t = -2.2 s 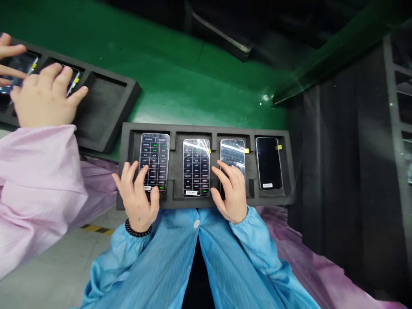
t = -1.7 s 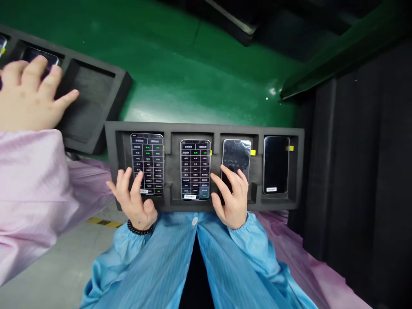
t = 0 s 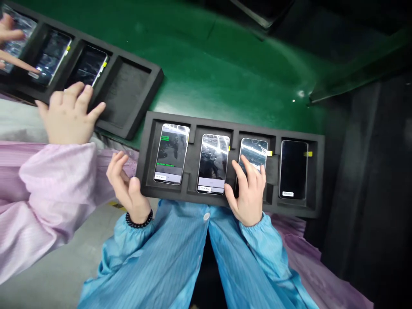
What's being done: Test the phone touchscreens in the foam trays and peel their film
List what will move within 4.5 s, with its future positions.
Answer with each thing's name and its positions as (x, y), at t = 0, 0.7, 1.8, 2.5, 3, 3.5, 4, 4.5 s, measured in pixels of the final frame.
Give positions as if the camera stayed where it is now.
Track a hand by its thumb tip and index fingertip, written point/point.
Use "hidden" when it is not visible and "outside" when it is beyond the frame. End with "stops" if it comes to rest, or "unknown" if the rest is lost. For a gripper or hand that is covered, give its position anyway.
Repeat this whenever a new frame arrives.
black foam tray with four phones: (234, 165) (234, 165) (234, 165) (234, 165) (235, 167) (238, 142) (241, 111) (199, 44)
left hand: (130, 181)/(128, 155) (154, 168)/(157, 149) (170, 178)/(177, 155) (176, 177)/(178, 151) (183, 201)/(175, 170) (181, 143)/(186, 123) (177, 91)/(165, 68) (171, 94)/(166, 74)
right hand: (226, 182)/(232, 160) (229, 181)/(233, 160) (229, 181)/(232, 161) (230, 181)/(232, 163) (290, 186)/(299, 167) (301, 199)/(321, 188) (256, 184)/(271, 174) (247, 110)/(255, 104)

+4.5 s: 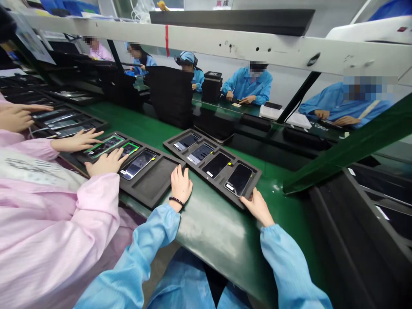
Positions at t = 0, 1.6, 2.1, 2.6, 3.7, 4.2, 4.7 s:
black foam tray with four phones: (210, 160) hidden (190, 147) stops
black foam tray with four phones: (383, 215) (411, 259) hidden (284, 299) (220, 242) (219, 240) (227, 246)
left hand: (187, 180)/(187, 169) (355, 245)/(378, 244) unknown
right hand: (240, 196)/(244, 192) outside unknown

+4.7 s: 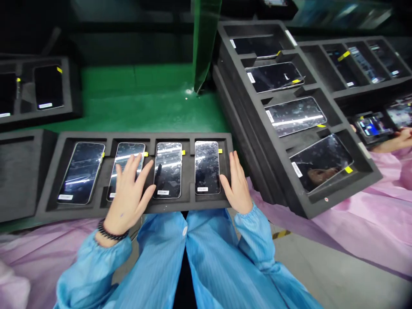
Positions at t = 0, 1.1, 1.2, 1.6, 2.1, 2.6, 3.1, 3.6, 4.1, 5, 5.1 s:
left hand: (151, 186)/(153, 161) (162, 174)/(166, 154) (161, 179)/(166, 161) (149, 180)/(164, 169) (161, 163)/(169, 152) (151, 166)/(154, 147) (156, 163)/(160, 146) (155, 165)/(159, 147) (155, 165)/(161, 148) stops
right hand: (222, 174)/(232, 152) (216, 166)/(211, 153) (215, 169)/(209, 163) (218, 163)/(211, 158) (211, 160)/(206, 151) (218, 165)/(215, 148) (203, 157)/(198, 145) (217, 157)/(214, 145) (209, 168)/(204, 156) (219, 186)/(212, 179) (215, 187)/(208, 178)

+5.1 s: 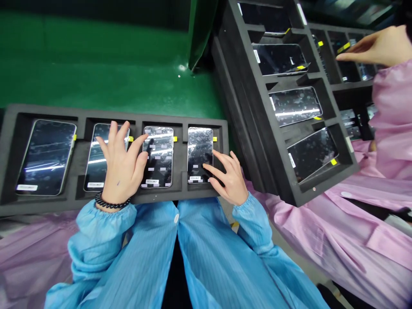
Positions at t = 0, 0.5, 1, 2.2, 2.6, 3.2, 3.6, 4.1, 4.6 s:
left hand: (145, 151)/(151, 136) (145, 154)/(149, 137) (145, 153)/(149, 138) (94, 175)/(103, 156) (93, 175)/(103, 157) stops
right hand: (209, 176)/(203, 167) (202, 192)/(194, 184) (209, 191)/(201, 182) (158, 139)/(156, 129) (169, 143)/(166, 131) (155, 158)/(150, 146) (168, 163)/(166, 156) (149, 167)/(144, 155) (168, 179)/(161, 171)

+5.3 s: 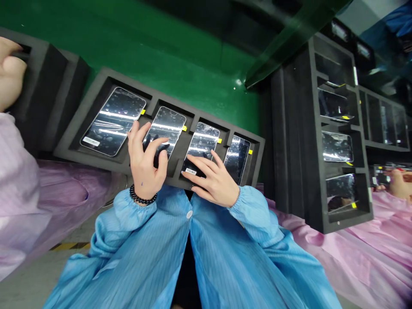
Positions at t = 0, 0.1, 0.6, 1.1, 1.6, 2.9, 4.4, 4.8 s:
left hand: (164, 151)/(169, 140) (163, 151)/(169, 140) (165, 151)/(169, 141) (194, 139)/(196, 123) (214, 120)/(213, 111) (209, 116)/(209, 107) (208, 117)/(208, 110) (207, 116)/(206, 109)
right hand: (191, 188)/(184, 174) (192, 187)/(184, 174) (215, 187)/(206, 178) (259, 166)/(248, 157) (243, 147)/(237, 140) (254, 155)/(251, 145) (232, 185)/(242, 157) (231, 149)/(232, 137)

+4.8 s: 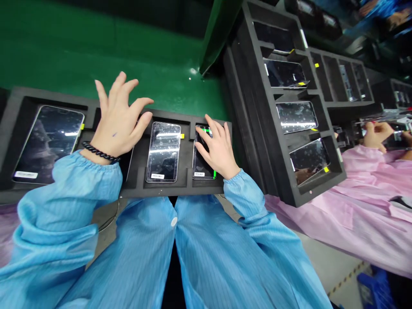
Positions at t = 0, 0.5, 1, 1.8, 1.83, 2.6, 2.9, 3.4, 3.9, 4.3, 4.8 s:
left hand: (150, 113)/(153, 105) (150, 114)/(155, 108) (149, 113)/(155, 107) (148, 112)/(155, 106) (148, 112)/(155, 106) (149, 114)/(157, 106) (150, 114)/(160, 106) (150, 108)/(159, 101) (141, 95)/(143, 86) (140, 97)/(146, 85) (140, 97)/(146, 88)
right hand: (195, 142)/(194, 129) (196, 177)/(192, 166) (200, 184)/(193, 179) (199, 186)/(194, 179) (199, 186)/(194, 179) (200, 188)/(194, 179) (222, 184)/(216, 180) (225, 174)/(216, 167) (154, 132)/(152, 127) (162, 134)/(163, 130) (176, 136)/(175, 132)

